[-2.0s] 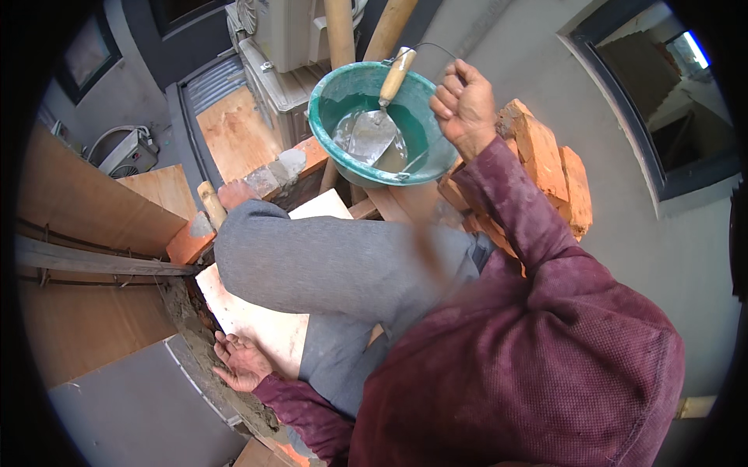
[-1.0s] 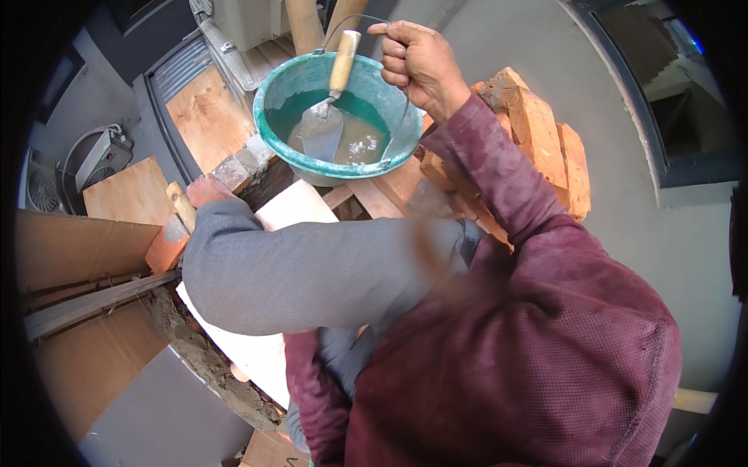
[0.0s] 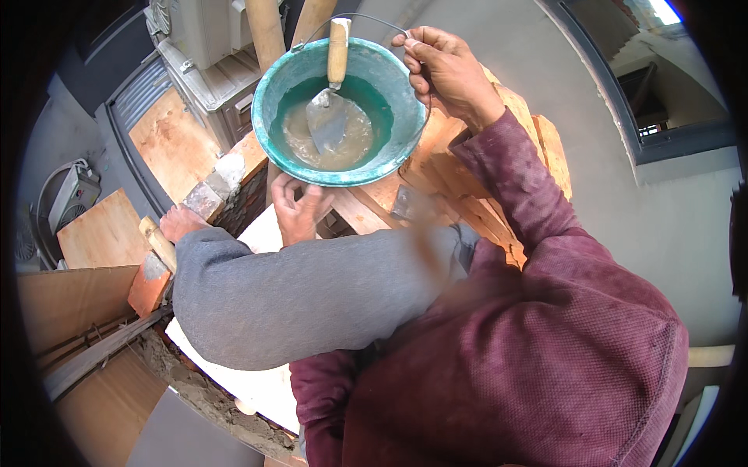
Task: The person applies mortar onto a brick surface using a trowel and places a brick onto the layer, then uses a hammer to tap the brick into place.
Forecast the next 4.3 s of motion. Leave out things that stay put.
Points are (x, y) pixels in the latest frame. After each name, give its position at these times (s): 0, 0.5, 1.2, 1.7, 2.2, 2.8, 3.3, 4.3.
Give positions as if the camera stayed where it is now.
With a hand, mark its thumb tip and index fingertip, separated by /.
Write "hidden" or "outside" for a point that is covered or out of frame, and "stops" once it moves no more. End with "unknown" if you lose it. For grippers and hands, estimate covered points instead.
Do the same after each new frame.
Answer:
orange brick with a grey stain: hidden hidden hidden hidden (381, 206) (411, 201) (467, 165) outside
left hand: (320, 179)/(300, 166) (312, 157)/(318, 149) (295, 165)/(295, 156) (309, 170)/(286, 149) (272, 188)/(255, 165) (243, 308)/(232, 291) (239, 319)/(228, 304) outside
right hand: (408, 43)/(392, 45) (385, 203)/(365, 188) (361, 224)/(349, 204) (365, 209)/(356, 178) (391, 234)/(364, 206) (430, 225)/(395, 200) (480, 196)/(463, 144) unknown

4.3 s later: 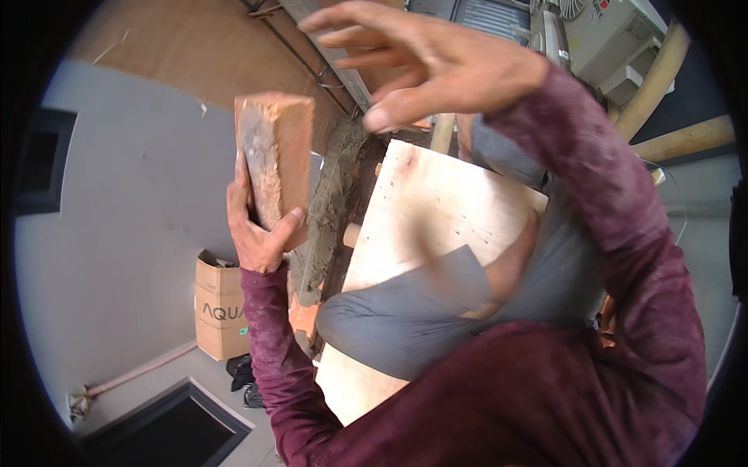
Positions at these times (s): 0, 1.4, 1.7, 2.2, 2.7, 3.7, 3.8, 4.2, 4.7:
orange brick with a grey stain: (275, 161) (310, 174) (324, 165) (332, 148) (336, 141) (342, 140) (341, 140) (341, 138) (349, 131)
left hand: (301, 213)/(246, 151) (314, 206)/(294, 171) (329, 195)/(309, 161) (343, 176)/(321, 150) (351, 168)/(337, 146) (333, 175)/(334, 148) (334, 173)/(335, 147) (329, 167)/(335, 146) (330, 160)/(337, 138)
right hand: (399, 161)/(334, 23) (361, 173)/(367, 181) (347, 168)/(344, 171) (346, 164)/(349, 151) (350, 160)/(352, 142) (355, 144)/(362, 133) (355, 145)/(363, 133) (352, 141)/(359, 129) (364, 114)/(363, 117)

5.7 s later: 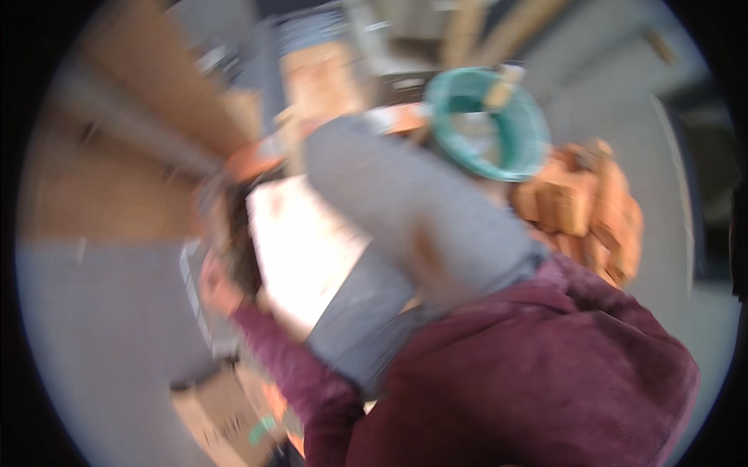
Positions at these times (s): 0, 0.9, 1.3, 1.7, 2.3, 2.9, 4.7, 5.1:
orange brick with a grey stain: (213, 212) (213, 212) (204, 215) (216, 211) (218, 215) (220, 211) (212, 228) (213, 225)
hammer with a dark handle: hidden (645, 84) (138, 154) hidden hidden hidden (191, 206) (193, 212)
left hand: (213, 265)/(211, 257) (204, 246)/(194, 238) (210, 224)/(209, 225) (209, 214)/(201, 206) (210, 224)/(203, 209) (213, 217)/(204, 203) (220, 236)/(205, 227) (220, 237)/(206, 231)
right hand: (493, 228)/(491, 221) (661, 80)/(630, 67) (107, 162)/(104, 151) (149, 192)/(153, 186) (152, 195)/(155, 192) (156, 191)/(157, 189) (165, 210)/(170, 202) (163, 212)/(165, 205)

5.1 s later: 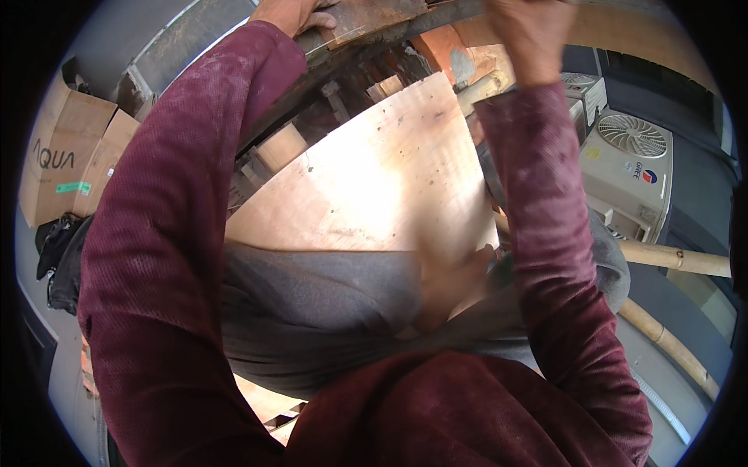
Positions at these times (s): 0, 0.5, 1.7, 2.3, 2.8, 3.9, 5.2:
orange brick with a grey stain: (370, 16) (370, 20) (361, 17) (356, 17) (372, 15) (366, 13) (362, 3)
hammer with a dark handle: outside (424, 4) outside outside outside outside (652, 19)
left hand: (330, 25)/(332, 0) (324, 22)/(324, 1) (329, 22)/(326, 3) (323, 25)/(310, 13) (324, 24)/(314, 13) (326, 19)/(328, 0) outside
right hand: outside outside outside outside outside outside (561, 10)/outside

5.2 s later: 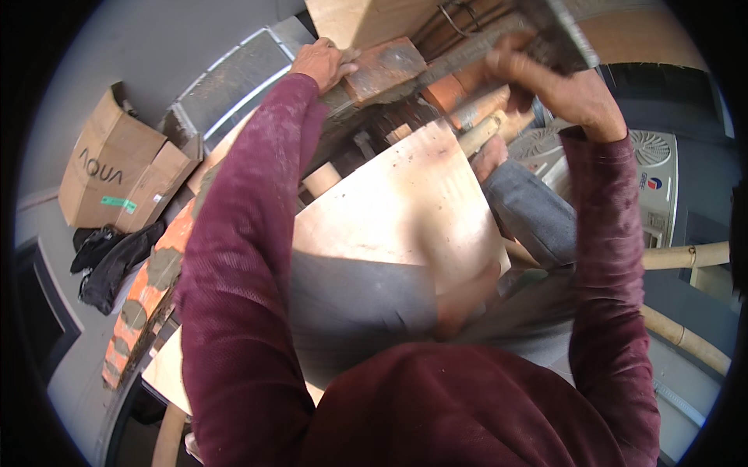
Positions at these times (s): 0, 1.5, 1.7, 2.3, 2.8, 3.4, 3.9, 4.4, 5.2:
hammer with a dark handle: (547, 41) (436, 240) stops
mortar-covered trowel with an orange handle: hidden outside outside (363, 156) (330, 155) (352, 127) (370, 120) (371, 120) (378, 116)
left hand: (354, 63)/(354, 45) outside outside (328, 297)/(303, 264) (241, 231)/(256, 178) (207, 222)/(252, 169) (216, 212)/(264, 169) (220, 209)/(267, 170) (220, 206)/(271, 169)
right hand: (490, 64)/(483, 48) (324, 431)/(332, 402) (292, 418)/(301, 420) (349, 163)/(349, 165) (313, 142)/(305, 149) (299, 126)/(322, 119) (343, 118)/(351, 123) (347, 115)/(353, 123) (344, 112)/(356, 117)

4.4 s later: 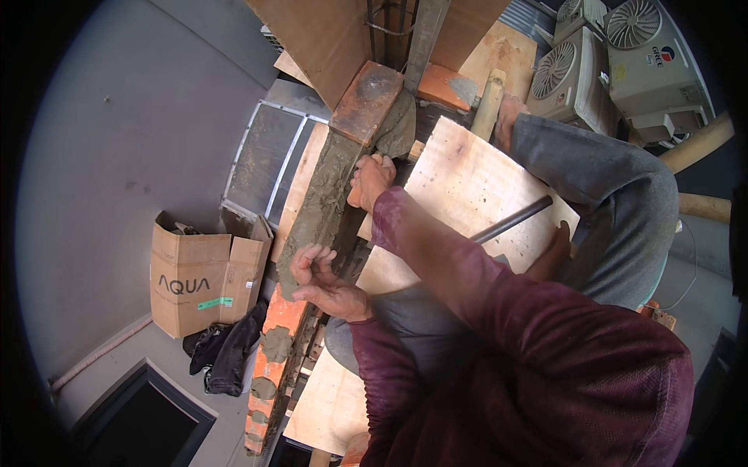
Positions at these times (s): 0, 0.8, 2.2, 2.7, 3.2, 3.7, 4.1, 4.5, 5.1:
mortar-covered trowel with an orange handle: (383, 147) (387, 140) (380, 146) (388, 152) (456, 176) (270, 279) (261, 249) (435, 80) (381, 105)
left hand: (292, 298)/(315, 249) (291, 296)/(317, 246) (286, 308)/(307, 251) (286, 311)/(306, 252) (304, 329)/(316, 296) (337, 377)/(319, 382) (339, 372)/(318, 378) (332, 375)/(314, 375) (341, 380)/(322, 380)
right hand: (361, 156)/(371, 159) (357, 154)/(371, 151) (356, 157)/(366, 154) (369, 163)/(377, 156) (480, 209)/(465, 200) (320, 261)/(310, 261) (311, 218)/(291, 222) (473, 76)/(462, 71) (457, 109)/(410, 97)

